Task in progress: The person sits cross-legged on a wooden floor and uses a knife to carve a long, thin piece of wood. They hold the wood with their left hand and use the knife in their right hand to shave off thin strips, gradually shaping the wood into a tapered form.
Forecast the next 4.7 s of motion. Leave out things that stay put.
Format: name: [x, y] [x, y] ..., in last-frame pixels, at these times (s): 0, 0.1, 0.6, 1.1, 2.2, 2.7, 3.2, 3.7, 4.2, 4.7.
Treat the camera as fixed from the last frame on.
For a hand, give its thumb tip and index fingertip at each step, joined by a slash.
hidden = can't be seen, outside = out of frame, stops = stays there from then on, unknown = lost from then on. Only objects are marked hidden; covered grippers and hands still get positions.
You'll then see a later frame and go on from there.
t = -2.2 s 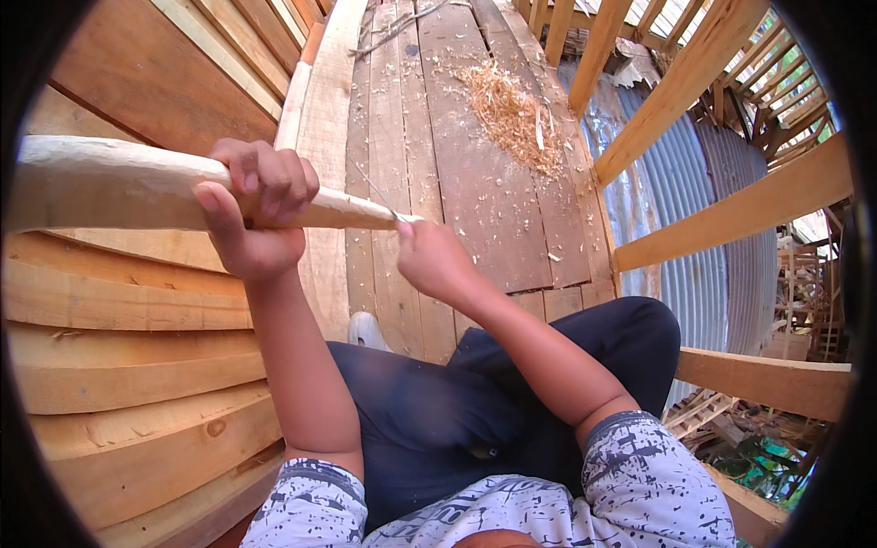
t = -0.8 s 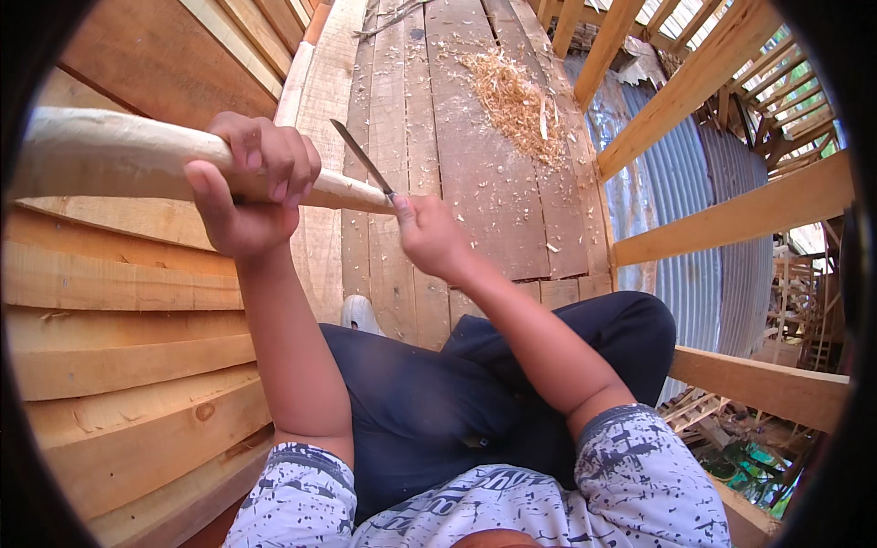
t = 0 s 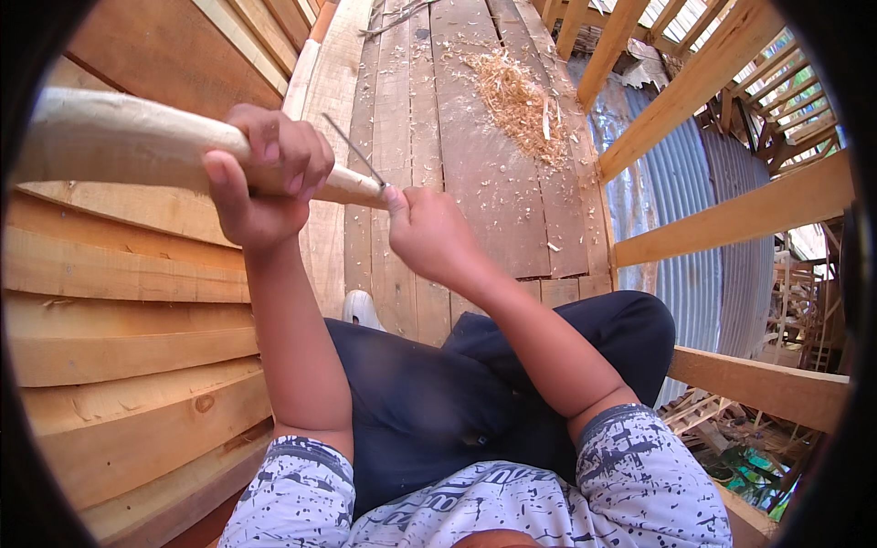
long tapered wooden stick: [222, 155] [229, 140] [212, 142] [219, 138] [225, 137] [214, 154] [215, 141] [220, 141] [225, 141] [231, 136]
carving knife: [375, 177] [423, 196] [415, 198] [421, 200] [410, 191] [384, 188] [410, 199] [416, 196] [416, 197] [422, 200]
left hand: [194, 162]/[264, 157] [199, 154]/[272, 150] [189, 154]/[259, 146] [226, 164]/[306, 153] [190, 147]/[262, 142] [177, 156]/[247, 146] [184, 146]/[257, 140] unknown
right hand: [404, 198]/[413, 226] [421, 203]/[427, 228] [418, 212]/[426, 230] [426, 201]/[432, 233] [415, 206]/[417, 222] [401, 210]/[408, 221] [412, 215]/[422, 223] [423, 215]/[430, 224] stops

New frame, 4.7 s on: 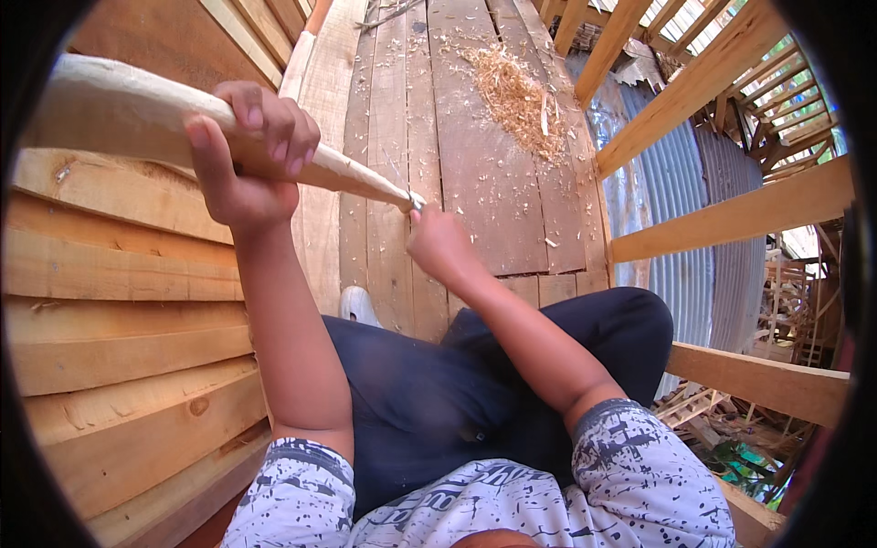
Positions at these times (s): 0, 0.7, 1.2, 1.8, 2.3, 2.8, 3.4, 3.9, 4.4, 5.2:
long tapered wooden stick: [222, 133] [216, 147] [228, 147] [238, 146] [236, 150] [227, 151] [230, 154] [226, 156] [212, 160] [201, 171]
carving knife: [412, 197] [428, 178] [412, 193] [411, 197] [486, 134] [456, 143] [413, 201] [461, 162] [524, 207] [495, 231]
left hand: [177, 134]/[248, 128] [178, 134]/[246, 131] [177, 141]/[252, 136] [190, 146]/[268, 142] [184, 147]/[261, 143] [180, 149]/[258, 143] [171, 174]/[252, 154] [164, 130]/[240, 131] [147, 123]/[212, 132] [138, 139]/[199, 142]
right hand: [410, 211]/[420, 218] [432, 190]/[436, 197] [419, 196]/[420, 221] [415, 190]/[429, 219] [475, 146]/[480, 160] [463, 159]/[464, 168] [426, 215]/[432, 225] [466, 179]/[471, 185] [551, 214]/[547, 202] [516, 222]/[510, 216]

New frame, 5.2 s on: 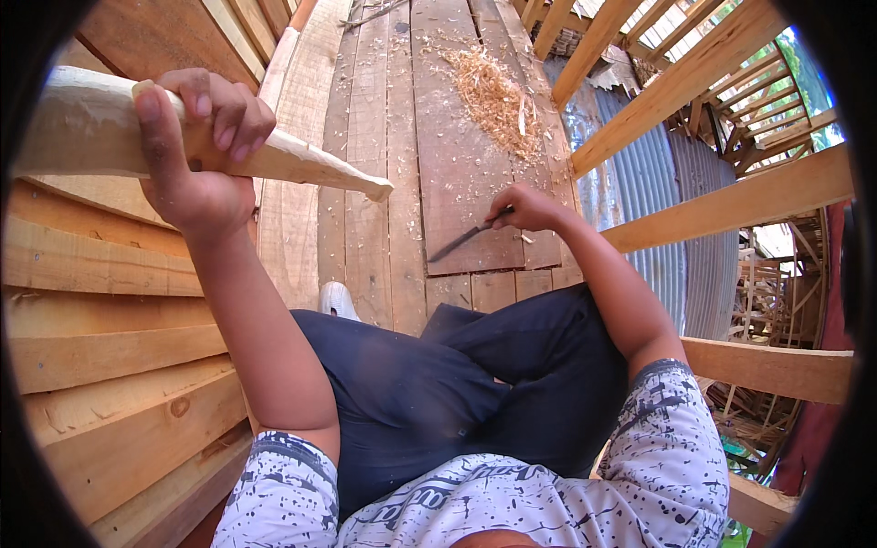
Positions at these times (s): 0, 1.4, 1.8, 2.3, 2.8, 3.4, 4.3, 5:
long tapered wooden stick: [203, 141] [221, 145] [227, 146] [235, 146] [245, 150] [246, 150] [213, 164] [136, 197]
carving knife: [477, 229] [510, 173] [521, 178] [550, 162] [566, 148] [553, 196] [526, 158] [428, 200]
left hand: [142, 99]/[202, 112] [129, 108]/[196, 115] [128, 109]/[189, 118] [138, 112]/[192, 118] [130, 111]/[192, 118] [134, 108]/[194, 119] [96, 132]/[157, 139] [67, 159]/[127, 169]
right hand: [498, 220]/[492, 214] [527, 187]/[526, 176] [541, 186]/[540, 175] [564, 176]/[563, 164] [586, 161]/[581, 153] [573, 185]/[566, 175] [539, 165]/[540, 162] [474, 212]/[440, 191]

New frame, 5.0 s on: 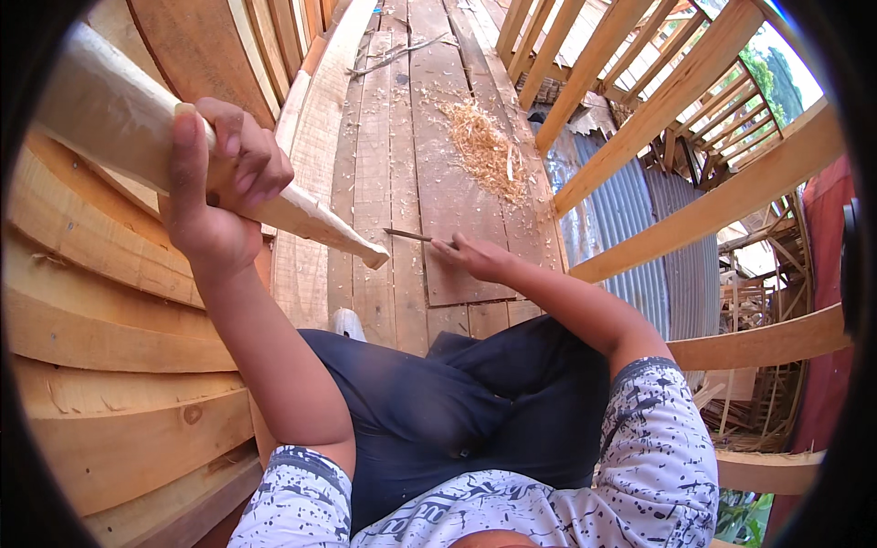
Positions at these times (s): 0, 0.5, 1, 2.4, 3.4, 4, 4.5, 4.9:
long tapered wooden stick: [230, 178] [223, 169] [237, 159] [250, 153] [255, 147] [264, 142] [272, 139] [257, 154]
carving knife: [428, 240] [428, 204] [445, 156] [430, 110] [442, 105] [431, 99] [437, 102] [459, 124]
left hand: [170, 121]/[222, 154] [195, 102]/[234, 143] [206, 97]/[242, 132] [213, 102]/[246, 132] [221, 98]/[256, 127] [223, 96]/[258, 124] [232, 89]/[270, 119] [225, 95]/[257, 125]
right hand: [469, 250]/[439, 231] [445, 217]/[449, 208] [430, 177]/[435, 162] [423, 126]/[427, 118] [440, 126]/[443, 116] [433, 119]/[433, 114] [437, 120]/[437, 113] [458, 142]/[458, 130]

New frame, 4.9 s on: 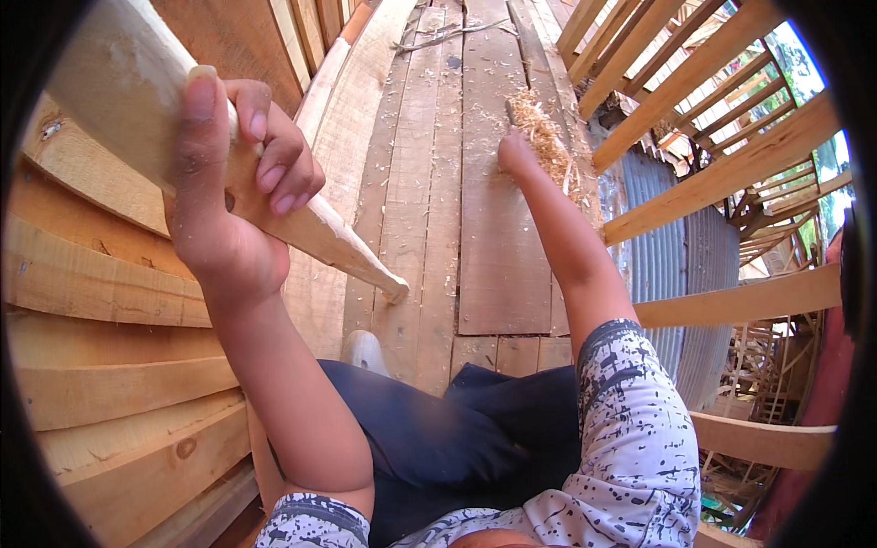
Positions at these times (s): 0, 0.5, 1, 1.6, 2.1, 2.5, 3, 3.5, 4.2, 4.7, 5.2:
long tapered wooden stick: [247, 181] [245, 165] [220, 199] [232, 195] [230, 199] [219, 210] [231, 201] [229, 201] [230, 199] [220, 208] [220, 209]
carving knife: [511, 123] [531, 153] [412, 205] [424, 240] [437, 250] [464, 279] [509, 199] [504, 181] [470, 190] [476, 171] [501, 165]
left hand: [189, 79]/[251, 127] [218, 63]/[268, 116] [179, 85]/[230, 139] [196, 75]/[243, 130] [176, 72]/[234, 134] [170, 85]/[223, 140] [194, 83]/[239, 130] [197, 82]/[240, 131] [193, 84]/[240, 128] [177, 90]/[227, 141] [177, 86]/[231, 138]
right hand: [508, 144]/[509, 130] [533, 174]/[538, 157] [446, 227]/[433, 206] [462, 238]/[429, 233] [482, 243]/[446, 237] [516, 272]/[478, 269] [554, 219]/[518, 200] [544, 198]/[508, 185] [514, 215]/[479, 193] [508, 212]/[491, 179] [524, 204]/[517, 173]

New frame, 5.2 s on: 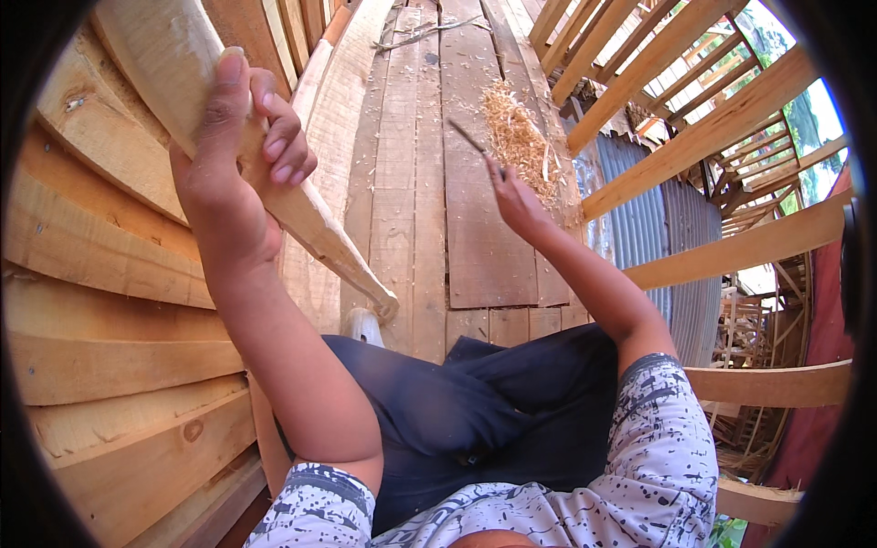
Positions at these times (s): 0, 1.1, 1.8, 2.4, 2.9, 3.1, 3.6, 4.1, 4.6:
long tapered wooden stick: [255, 160] [284, 142] [380, 109] [329, 114] [366, 115] [368, 108] [343, 120] [363, 110] [367, 111]
carving knife: [481, 151] [510, 143] [466, 202] [420, 201] [453, 218] [463, 221] [424, 202] [459, 216] [459, 220]
left hand: [231, 55]/[265, 104] [275, 40]/[307, 94] [448, 69]/[423, 121] [355, 54]/[360, 97] [392, 58]/[392, 104] [389, 49]/[393, 94] [361, 59]/[370, 104] [381, 49]/[389, 98] [390, 54]/[388, 96]
right hand: [505, 186]/[496, 157] [511, 164]/[518, 156] [474, 215]/[465, 236] [439, 219]/[436, 241] [455, 221]/[456, 249] [459, 220]/[457, 246] [441, 215]/[440, 238] [458, 233]/[455, 250] [464, 226]/[458, 244]

